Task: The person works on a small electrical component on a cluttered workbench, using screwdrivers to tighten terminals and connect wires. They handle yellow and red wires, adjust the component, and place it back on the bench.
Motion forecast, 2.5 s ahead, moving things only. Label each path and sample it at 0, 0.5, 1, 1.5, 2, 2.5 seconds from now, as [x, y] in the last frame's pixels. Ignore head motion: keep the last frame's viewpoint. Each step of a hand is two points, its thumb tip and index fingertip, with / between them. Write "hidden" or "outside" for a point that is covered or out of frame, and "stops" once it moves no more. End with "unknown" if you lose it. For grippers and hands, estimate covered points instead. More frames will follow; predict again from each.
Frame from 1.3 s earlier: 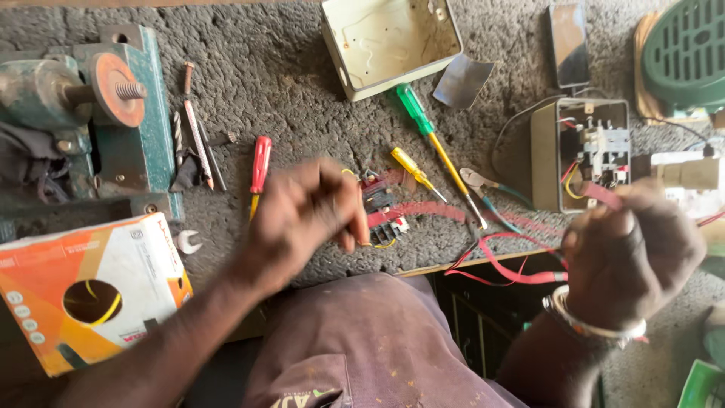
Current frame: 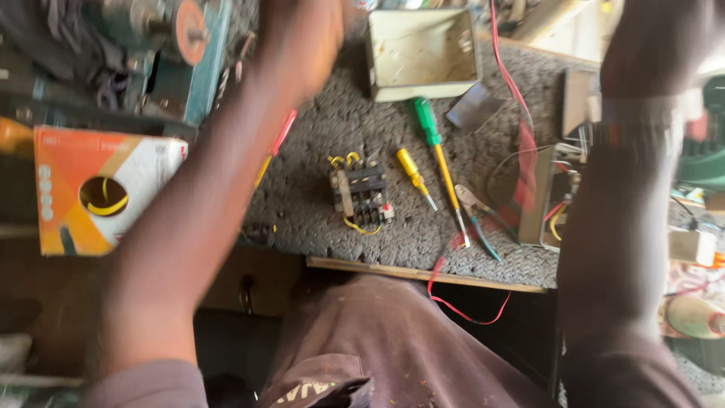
long red wire: [526, 159] [442, 138] [410, 131] [402, 128] [395, 104] [384, 121]
right hand: [615, 14]/[610, 32] [455, 110]/[451, 108] [423, 126]/[412, 118] [420, 125]/[401, 113] [392, 134]/[381, 122] [383, 129]/[387, 108]

